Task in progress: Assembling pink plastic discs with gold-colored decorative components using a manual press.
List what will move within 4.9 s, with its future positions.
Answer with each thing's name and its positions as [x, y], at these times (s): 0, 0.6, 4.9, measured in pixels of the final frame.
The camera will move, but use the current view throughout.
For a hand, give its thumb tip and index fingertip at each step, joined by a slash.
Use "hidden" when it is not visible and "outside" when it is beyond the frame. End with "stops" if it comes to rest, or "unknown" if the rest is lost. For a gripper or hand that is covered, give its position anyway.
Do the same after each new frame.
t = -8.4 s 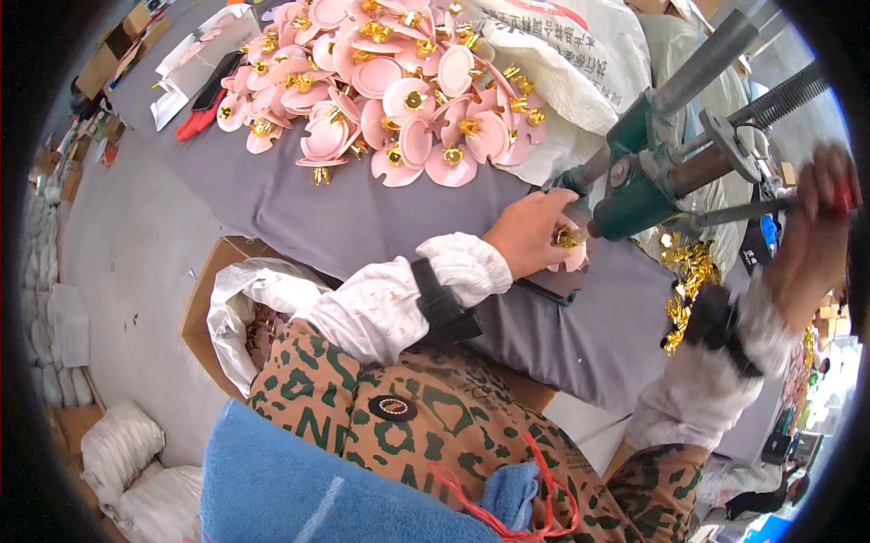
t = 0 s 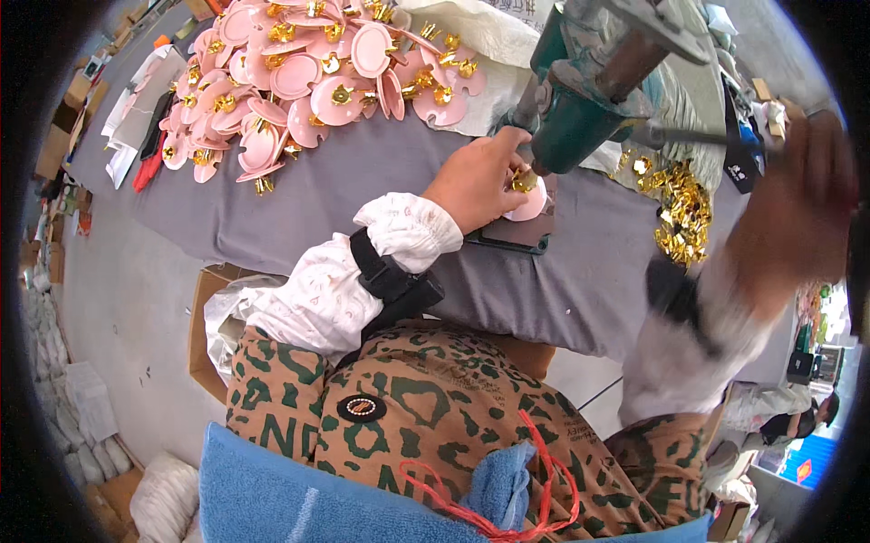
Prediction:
metal press lever with red knob: hidden [734, 108] [714, 150]
left hand: [524, 191]/[525, 139] [526, 195]/[526, 141] [523, 203]/[518, 170]

